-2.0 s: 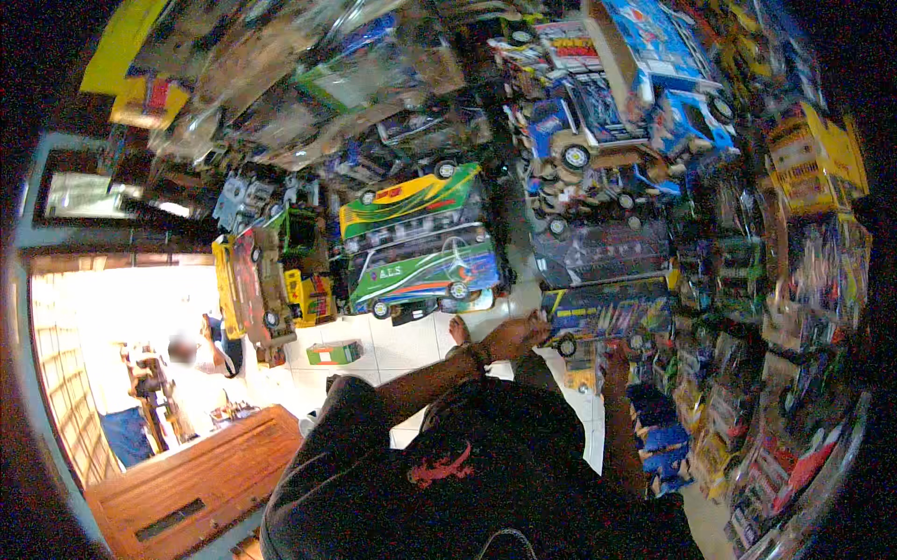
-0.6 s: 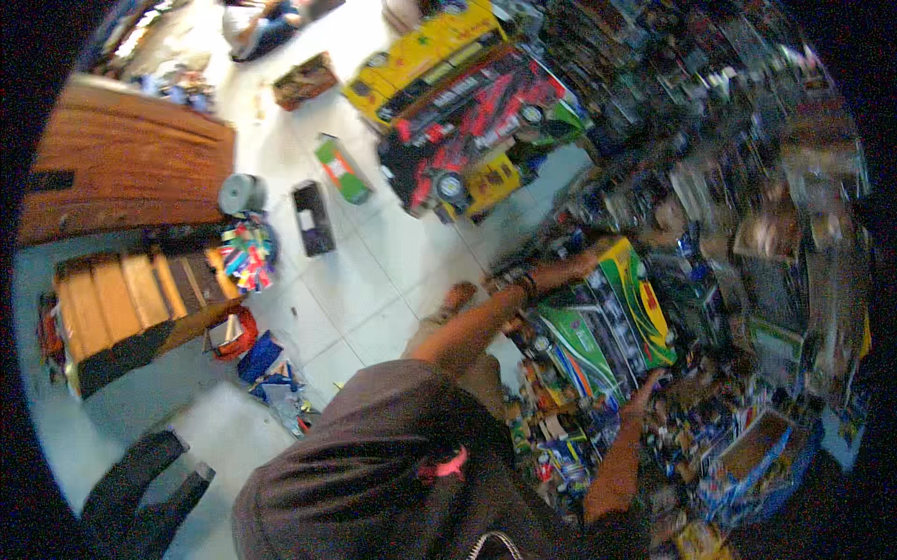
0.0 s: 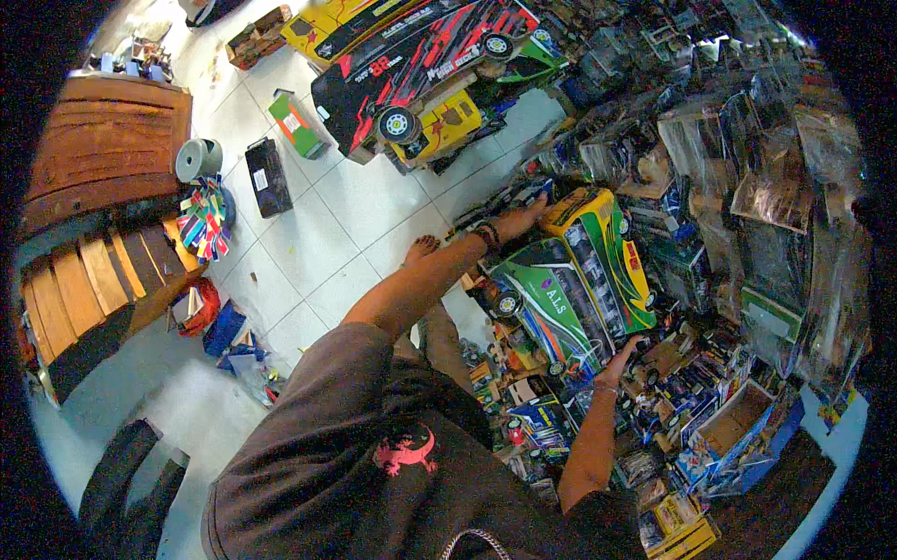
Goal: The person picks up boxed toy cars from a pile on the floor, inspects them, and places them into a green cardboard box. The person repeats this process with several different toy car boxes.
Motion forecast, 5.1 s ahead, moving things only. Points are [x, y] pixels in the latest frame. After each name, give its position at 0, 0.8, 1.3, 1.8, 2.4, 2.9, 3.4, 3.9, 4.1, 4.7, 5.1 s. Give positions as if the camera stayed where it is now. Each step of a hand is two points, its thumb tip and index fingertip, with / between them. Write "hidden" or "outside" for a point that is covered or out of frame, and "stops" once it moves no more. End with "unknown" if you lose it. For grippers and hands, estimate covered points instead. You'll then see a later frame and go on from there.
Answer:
green ALS toy bus: [549, 305] [546, 312] [523, 307] [550, 306] [554, 310] [450, 343] [267, 269] [230, 150] [219, 112] [236, 82] [245, 102]
left hand: [548, 197]/[551, 212] [534, 198]/[534, 201] [494, 140]/[496, 146] [525, 166]/[525, 176] [562, 192]/[551, 189] [395, 235]/[413, 237] [213, 260]/[231, 238] [240, 187]/[221, 173] [235, 149]/[216, 131] [248, 110]/[232, 94] [252, 139]/[232, 121]
right hand: [639, 339]/[636, 335] [633, 340]/[617, 324] [638, 339]/[638, 333] [644, 339]/[628, 313] [627, 336]/[607, 309] [557, 337]/[535, 324] [371, 237]/[363, 242] [359, 300]/[365, 318] [362, 322]/[362, 338] [368, 366]/[381, 373] [367, 399]/[386, 404]

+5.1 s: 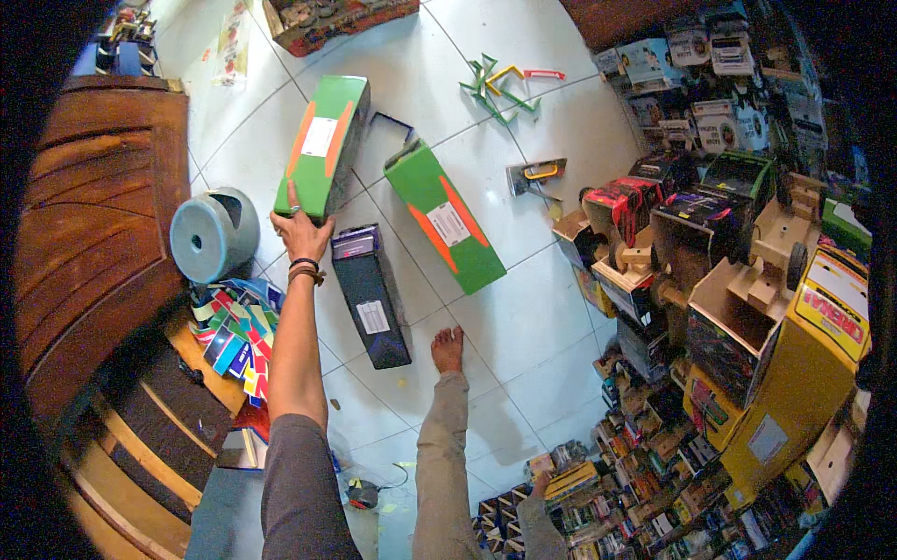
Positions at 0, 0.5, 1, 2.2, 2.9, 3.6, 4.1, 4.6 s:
green ALS toy bus: [324, 146] [335, 154] [333, 161] hidden hidden hidden hidden hidden
yellow and green toy bus: [758, 474] [758, 474] [758, 474] [758, 474] [758, 469] [703, 541] [672, 545] [679, 536]
yellow and green toy bus: [707, 495] [707, 495] [707, 495] [707, 495] [707, 495] [707, 495] [720, 470] [707, 437]
left hand: [330, 216]/[287, 179] [329, 232]/[307, 195] [406, 341]/[394, 317] [741, 464]/[727, 442] [776, 431]/[761, 414] [738, 492]/[730, 476] [706, 483]/[714, 460] [711, 441]/[740, 412]
right hand: outside outside [552, 540]/[555, 538] [587, 495]/[582, 488] [641, 503]/[627, 495] [656, 558]/[650, 543] outside/[628, 553] [635, 550]/[636, 538]

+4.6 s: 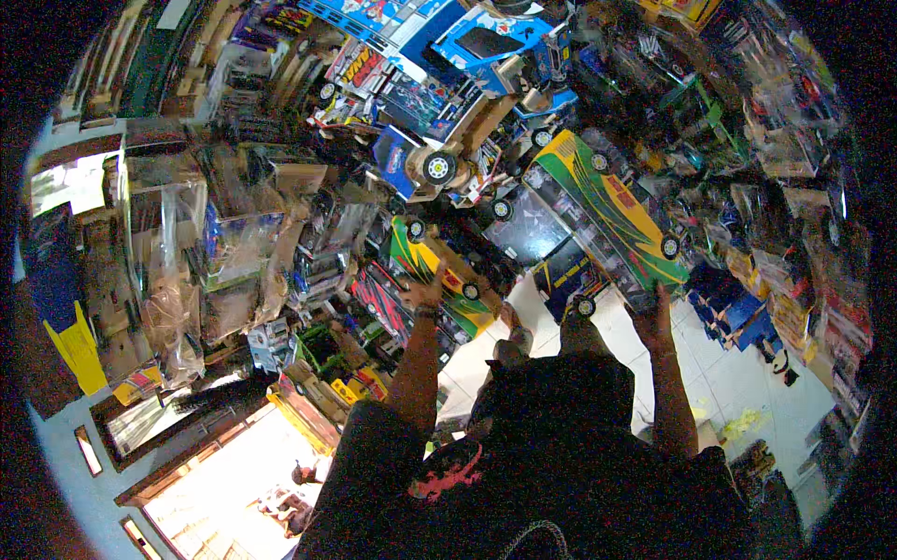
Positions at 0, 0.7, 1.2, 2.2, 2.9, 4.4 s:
yellow and green toy bus: [610, 217] [607, 214] [601, 215] [591, 225] stops
yellow and green toy bus: [442, 277] [437, 278] [414, 313] [360, 406] [323, 442] [571, 297]
left hand: [444, 266]/[394, 283] [436, 274]/[412, 258] [383, 333]/[377, 320] [366, 417]/[355, 401] [315, 420]/[323, 408] [465, 407]/[471, 388]
right hand: [662, 284]/[644, 273] [655, 289]/[644, 275] [633, 299]/[636, 279] [642, 297]/[628, 277] [357, 443]/[334, 396] [653, 197]/[665, 172]

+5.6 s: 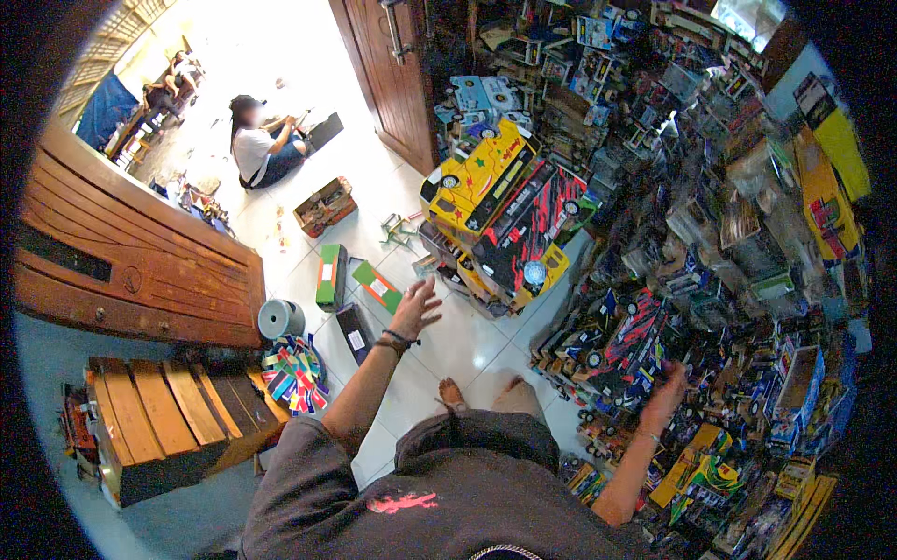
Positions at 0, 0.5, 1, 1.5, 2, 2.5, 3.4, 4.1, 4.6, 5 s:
yellow toy bus with stars: [479, 175] [485, 180] [465, 185] [328, 267] [322, 331] [314, 283] [322, 277] stops
red and black toy bus: [530, 228] [538, 230] [543, 231] [414, 242] [374, 305] [373, 288] stops
left hand: [431, 281]/[428, 281] [462, 216]/[448, 224] [444, 224]/[445, 225] [318, 321]/[336, 315] [325, 381]/[335, 378] [309, 326]/[315, 323] [319, 311]/[328, 317] [362, 356]/[362, 360] [367, 364]/[370, 363] [459, 385]/[462, 381]
right hand: [682, 370]/[672, 362] [574, 223]/[558, 228] [587, 223]/[584, 236] [453, 245]/[473, 241] [391, 294]/[400, 305] [387, 276]/[392, 291] [388, 279]/[398, 285] [402, 328]/[413, 332] [456, 400]/[459, 411] [555, 484]/[545, 491]

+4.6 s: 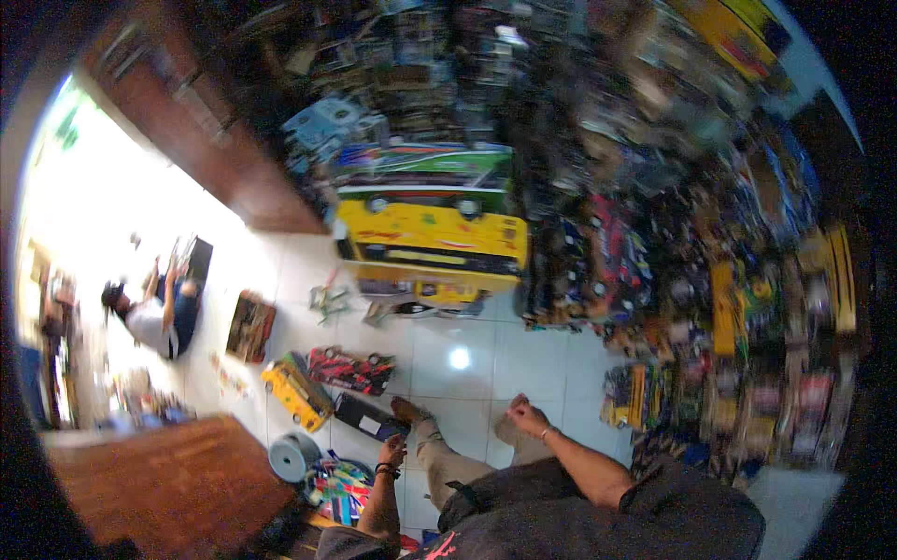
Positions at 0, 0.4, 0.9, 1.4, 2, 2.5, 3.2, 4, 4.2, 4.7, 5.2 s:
red and black toy bus: [614, 255] [614, 255] [614, 255] [614, 255] [611, 253] [618, 231] [385, 170] [384, 189] [419, 201] stops
left hand: [401, 440]/[402, 437] [493, 395]/[492, 390] [490, 366]/[494, 369] [490, 347]/[490, 351] [491, 383]/[490, 387] [500, 381]/[497, 385] [416, 408]/[419, 411] [408, 405]/[413, 408] [403, 397]/[406, 400] [449, 362]/[450, 368] [575, 263]/[554, 257]
right hand: [504, 411]/[512, 416] [634, 404]/[629, 415] [619, 330]/[611, 344] [600, 266]/[636, 257] [617, 256]/[630, 248] [630, 220]/[622, 217] [403, 148]/[423, 166] [419, 192]/[439, 158] [464, 202]/[481, 161] [633, 288]/[647, 278] [653, 263]/[650, 275]

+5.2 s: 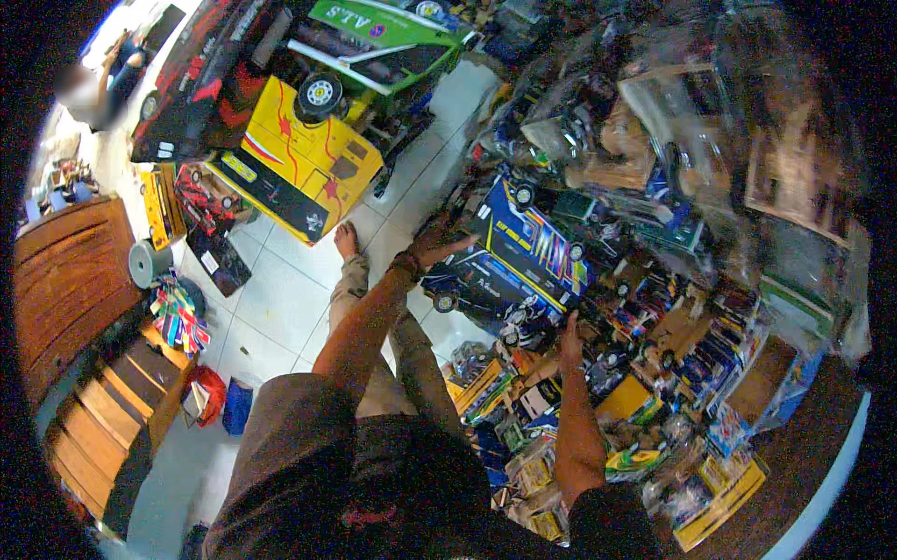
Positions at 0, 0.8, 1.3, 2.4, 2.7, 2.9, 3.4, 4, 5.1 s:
blue toy bus with yellow stripe: [535, 245] [534, 251] [537, 257] [571, 185] [511, 146] [477, 123] outside outside outside
dark navy toy bus with white figure: [493, 298] [491, 301] [496, 317] [445, 443] [438, 423] [417, 398] [143, 133] [139, 80] [182, 87]
left hand: [476, 246]/[467, 213] [483, 238]/[470, 205] [494, 253]/[467, 210] [564, 417]/[439, 247] [515, 382]/[313, 192] [441, 330]/[251, 133] unknown
right hand: [577, 313]/[568, 314] [578, 304]/[562, 300] [576, 306]/[554, 301] [563, 274]/[514, 275] [566, 249]/[511, 252] [573, 225]/[516, 228] [504, 27]/[448, 58] outside/[350, 25] [440, 311]/[432, 319]

